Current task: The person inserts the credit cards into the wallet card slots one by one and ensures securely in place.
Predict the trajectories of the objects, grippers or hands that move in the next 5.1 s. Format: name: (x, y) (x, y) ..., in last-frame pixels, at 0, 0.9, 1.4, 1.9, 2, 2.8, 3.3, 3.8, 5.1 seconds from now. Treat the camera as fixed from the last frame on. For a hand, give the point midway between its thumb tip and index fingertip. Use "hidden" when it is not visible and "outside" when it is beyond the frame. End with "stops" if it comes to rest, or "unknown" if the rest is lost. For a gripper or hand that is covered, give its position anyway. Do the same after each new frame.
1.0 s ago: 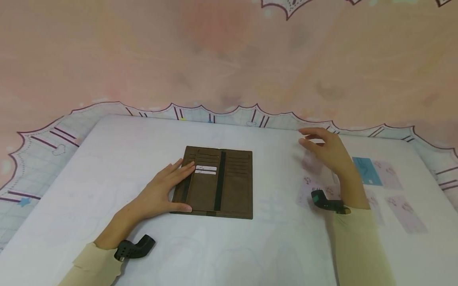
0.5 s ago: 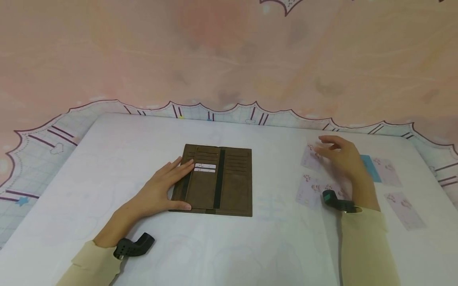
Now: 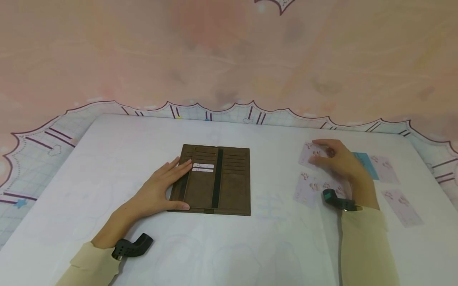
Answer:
pale pink patterned card: (311, 154) (311, 153) (311, 153) (311, 151) (311, 151) (292, 132) (262, 128) (239, 130) (213, 143)
right hand: (307, 150) (306, 152) (307, 151) (306, 145) (307, 143) (294, 122) (265, 119) (242, 121) (216, 134)

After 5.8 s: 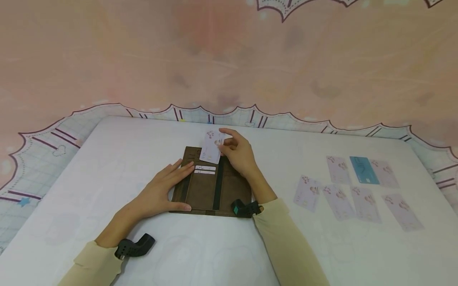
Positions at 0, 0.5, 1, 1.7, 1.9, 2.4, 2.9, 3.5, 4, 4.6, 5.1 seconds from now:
pale pink patterned card: (212, 147) (212, 146) (208, 150) (211, 151) (210, 153) (209, 153) (207, 156) (206, 158) (206, 159) stops
right hand: (215, 138) (215, 138) (211, 141) (213, 143) (213, 145) (211, 146) (209, 148) (206, 153) (207, 153) (207, 155) (207, 157)

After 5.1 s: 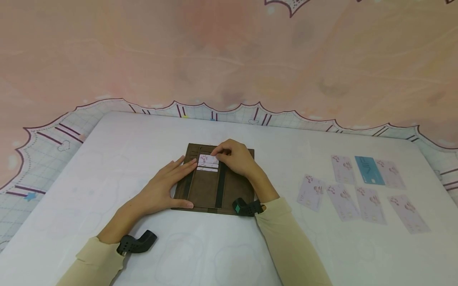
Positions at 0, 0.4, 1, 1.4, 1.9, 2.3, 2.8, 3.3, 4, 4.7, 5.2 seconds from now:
right hand: (210, 155) (210, 156) (211, 157) (211, 155) (213, 156) (215, 157) (214, 157) (212, 157) (231, 144) (302, 166) (311, 181)

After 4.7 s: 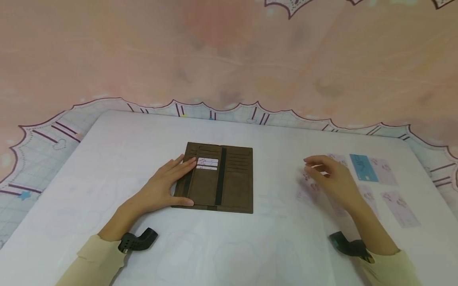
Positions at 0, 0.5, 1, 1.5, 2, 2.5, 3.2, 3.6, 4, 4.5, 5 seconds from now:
pale pink patterned card: (308, 188) (308, 188) (308, 188) (310, 189) (311, 188) (308, 190) (284, 158) (268, 143) (255, 135) (236, 130) (226, 132)
right hand: (300, 164) (308, 178) (304, 189) (304, 188) (305, 185) (301, 175) (282, 144) (269, 134) (257, 127) (241, 122) (229, 127)

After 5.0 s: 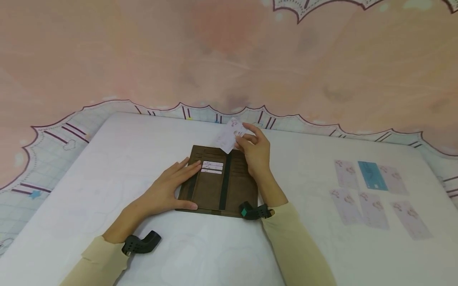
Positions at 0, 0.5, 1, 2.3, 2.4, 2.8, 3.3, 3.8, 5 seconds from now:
pale pink patterned card: (231, 136) (223, 143) (222, 145) (217, 149) (217, 149) (217, 150) (216, 150) stops
right hand: (235, 131) (228, 137) (226, 139) (222, 142) (222, 143) (220, 143) (219, 144) (217, 146) (215, 149)

